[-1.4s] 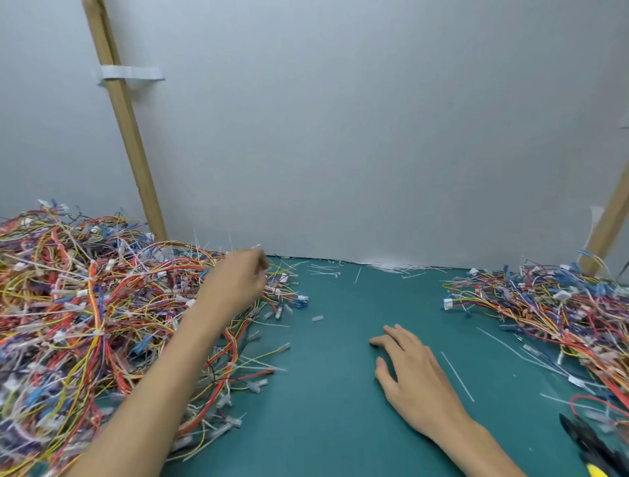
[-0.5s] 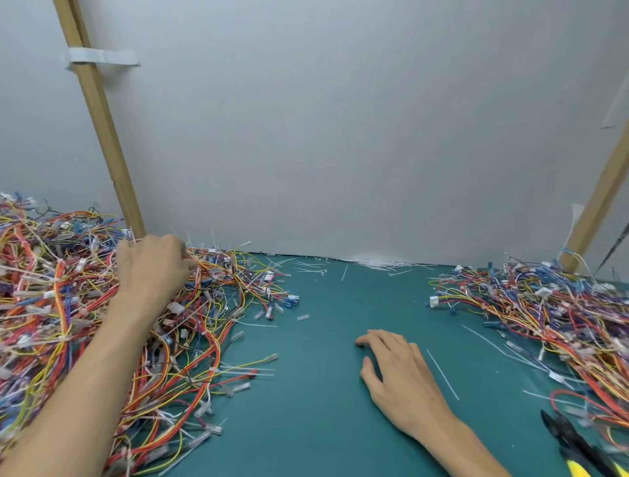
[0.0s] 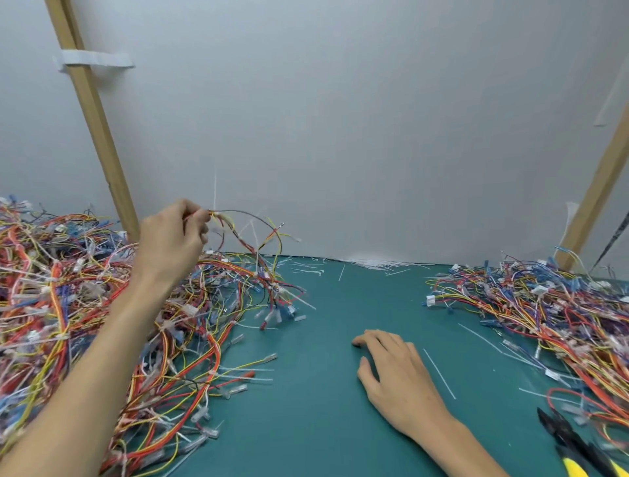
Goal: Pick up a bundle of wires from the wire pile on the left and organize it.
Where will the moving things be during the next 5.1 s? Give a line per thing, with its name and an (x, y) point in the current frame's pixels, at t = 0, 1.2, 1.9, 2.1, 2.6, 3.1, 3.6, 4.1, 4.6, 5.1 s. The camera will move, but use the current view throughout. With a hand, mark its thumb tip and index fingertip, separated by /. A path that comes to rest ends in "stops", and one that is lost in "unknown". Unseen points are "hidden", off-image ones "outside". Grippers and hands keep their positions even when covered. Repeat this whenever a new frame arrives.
multicolored wire bundle with zip ties: (246, 246) (281, 194) (342, 247) (354, 255) (348, 252) (339, 254) (339, 271) (356, 254) (357, 366) (357, 374)
left hand: (203, 207)/(208, 216) (245, 123)/(245, 132) (308, 210)/(313, 220) (312, 214)/(317, 228) (297, 210)/(288, 200) (355, 317)/(348, 326) (254, 310)/(255, 306) (284, 233)/(297, 246) (345, 256)/(355, 279) (367, 280)/(358, 298)
right hand: (360, 353)/(348, 338) (361, 352)/(350, 336) (416, 338)/(398, 337) (442, 310)/(428, 318) (352, 289)/(353, 295) (386, 280)/(381, 291) (409, 272)/(410, 280) (444, 275)/(444, 274) (423, 310)/(398, 287) (370, 260)/(351, 276)

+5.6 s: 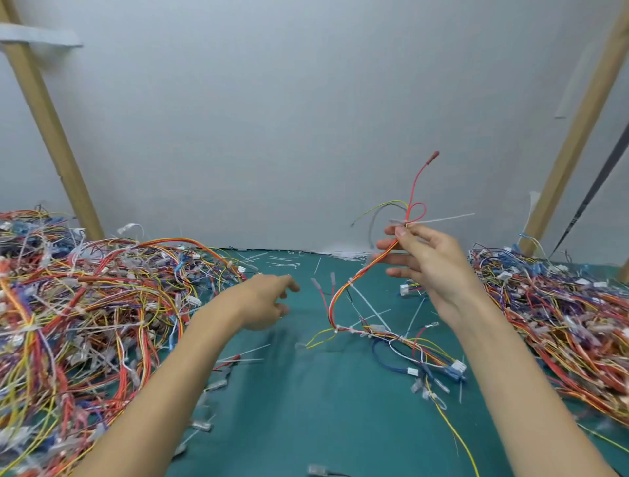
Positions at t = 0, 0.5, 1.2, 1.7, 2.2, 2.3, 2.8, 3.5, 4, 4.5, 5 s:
multicolored wire bundle with zip ties: (349, 328) (355, 312) (330, 236) (370, 300) (384, 305) (380, 303) (379, 305) (327, 292) (315, 300) stops
left hand: (292, 306)/(299, 293) (334, 301)/(344, 288) (340, 254)/(344, 258) (353, 342)/(380, 330) (405, 368)/(381, 362) (389, 336)/(375, 349) (367, 279)/(360, 261) (315, 250)/(318, 245) (286, 233)/(315, 245) (286, 230)/(319, 245) (290, 229)/(318, 243)
right hand: (396, 227)/(385, 230) (391, 226)/(382, 227) (403, 282)/(401, 293) (362, 275)/(361, 273) (363, 279)/(350, 252) (367, 273)/(358, 242) (380, 240)/(345, 240) (330, 289)/(330, 270) (315, 328)/(300, 318) (331, 334)/(324, 290) (308, 310)/(306, 299)

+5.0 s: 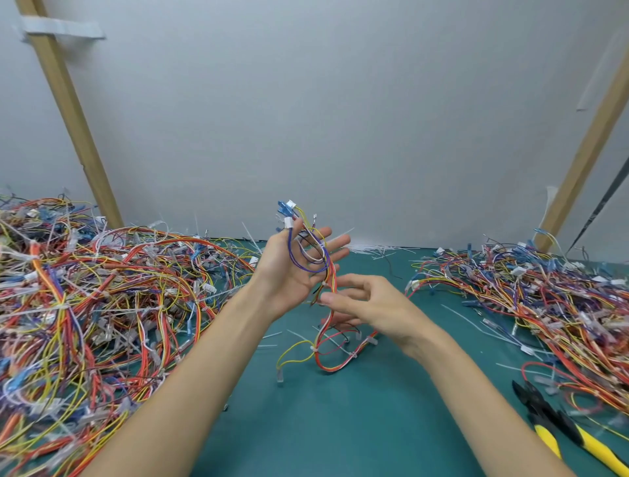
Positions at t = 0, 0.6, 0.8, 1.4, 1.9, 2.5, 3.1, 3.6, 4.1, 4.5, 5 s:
multicolored wire bundle with zip ties: (332, 290) (370, 264) (385, 252) (361, 237) (344, 315) (324, 299) (331, 307) (327, 322) (326, 349) (369, 334) (353, 342)
left hand: (304, 220)/(331, 234) (321, 227)/(347, 236) (336, 220)/(372, 242) (333, 239)/(400, 292) (341, 338)/(363, 349) (311, 304)/(321, 309) (393, 335)/(392, 324) (414, 433)/(423, 429) (344, 292)/(348, 282) (378, 341)/(379, 339) (337, 278)/(348, 292)
right hand: (321, 298)/(319, 289) (364, 265)/(342, 260) (383, 241)/(354, 232) (362, 206)/(349, 190) (370, 290)/(362, 287) (454, 292)/(424, 289) (447, 296)/(453, 301) (450, 278)/(461, 279) (431, 295)/(436, 268) (368, 289)/(374, 296) (384, 287)/(377, 289)

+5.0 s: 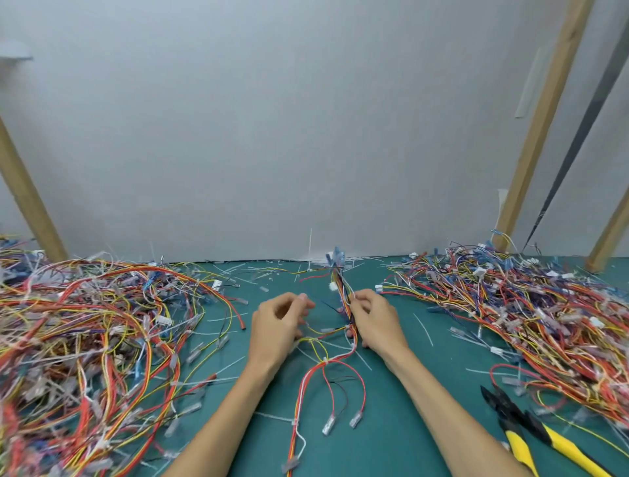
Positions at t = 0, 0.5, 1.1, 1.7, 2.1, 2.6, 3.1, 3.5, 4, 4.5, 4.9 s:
multicolored wire bundle with zip ties: (324, 362) (328, 370) (342, 350) (345, 345) (343, 342) (341, 340) (326, 334) (325, 339) (326, 347) (331, 345) (347, 335)
left hand: (303, 297)/(315, 310) (262, 275)/(270, 268) (261, 281)/(263, 280) (287, 279)/(307, 287) (347, 318)/(338, 290) (346, 330)/(335, 285) (323, 316)/(318, 274) (318, 309)/(317, 278) (314, 306)/(316, 282) (304, 296)/(309, 281) (339, 324)/(359, 326)
right hand: (352, 300)/(346, 303) (354, 303)/(353, 306) (371, 298)/(369, 279) (375, 296)/(372, 280) (375, 289)/(371, 274) (376, 293)/(372, 274) (352, 312)/(350, 279) (354, 321)/(350, 284) (353, 325)/(345, 286) (360, 319)/(352, 283) (365, 307)/(363, 276)

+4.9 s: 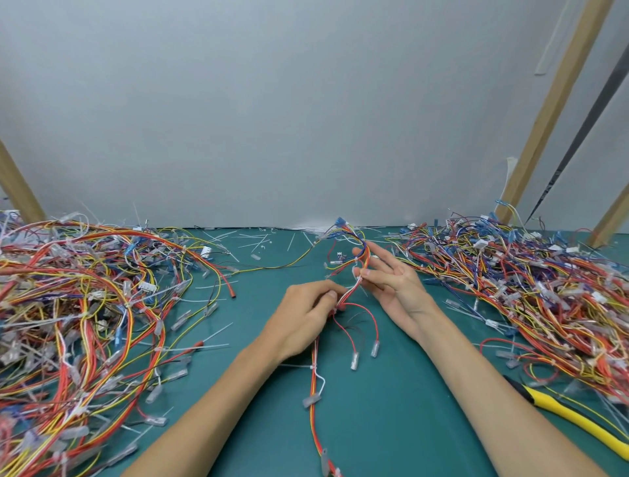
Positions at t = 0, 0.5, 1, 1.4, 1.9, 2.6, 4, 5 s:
multicolored wire bundle with zip ties: (339, 305) (349, 307) (345, 309) (345, 311) (344, 315) (338, 312) (324, 298) (286, 236)
left hand: (332, 294)/(352, 296) (344, 295)/(369, 301) (357, 319)/(370, 295) (352, 332)/(374, 298) (353, 326)/(374, 303) (343, 301)/(357, 289) (306, 263)/(306, 249) (285, 251)/(293, 226)
right hand: (359, 277)/(359, 245) (363, 271)/(366, 240) (353, 264)/(360, 235) (352, 267)/(352, 243) (352, 264)/(350, 244) (362, 248)/(367, 240) (325, 330)/(337, 318) (359, 263)/(343, 265)

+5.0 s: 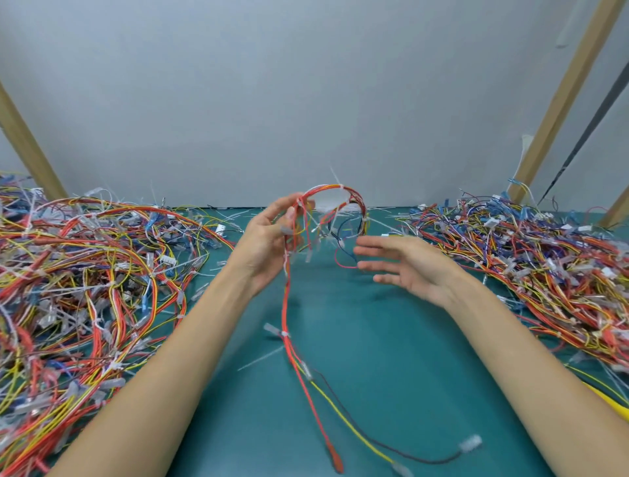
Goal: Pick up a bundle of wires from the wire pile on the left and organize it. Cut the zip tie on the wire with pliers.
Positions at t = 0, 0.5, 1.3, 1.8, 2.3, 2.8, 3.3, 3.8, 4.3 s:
multicolored wire bundle with zip ties: (300, 211) (323, 251) (281, 260) (269, 264) (270, 264) (267, 263) (268, 264) (266, 263) (259, 259)
yellow and black cutting pliers: (607, 401) (607, 401) (607, 401) (526, 387) (507, 374) (391, 268) (369, 261) (356, 272) (367, 265)
left hand: (299, 226)/(307, 201) (303, 238)/(321, 239) (348, 255)/(351, 236) (331, 265)/(336, 252) (332, 265)/(337, 252) (331, 263)/(337, 251) (333, 263)/(338, 251) (328, 260)/(329, 246) (322, 250)/(325, 242)
right hand: (371, 239)/(354, 241) (393, 211)/(384, 185) (367, 249)/(363, 238) (467, 359)/(517, 351) (463, 338)/(479, 322) (385, 234)/(379, 224) (353, 241)/(355, 239) (337, 291)/(357, 242) (352, 266)/(357, 247)

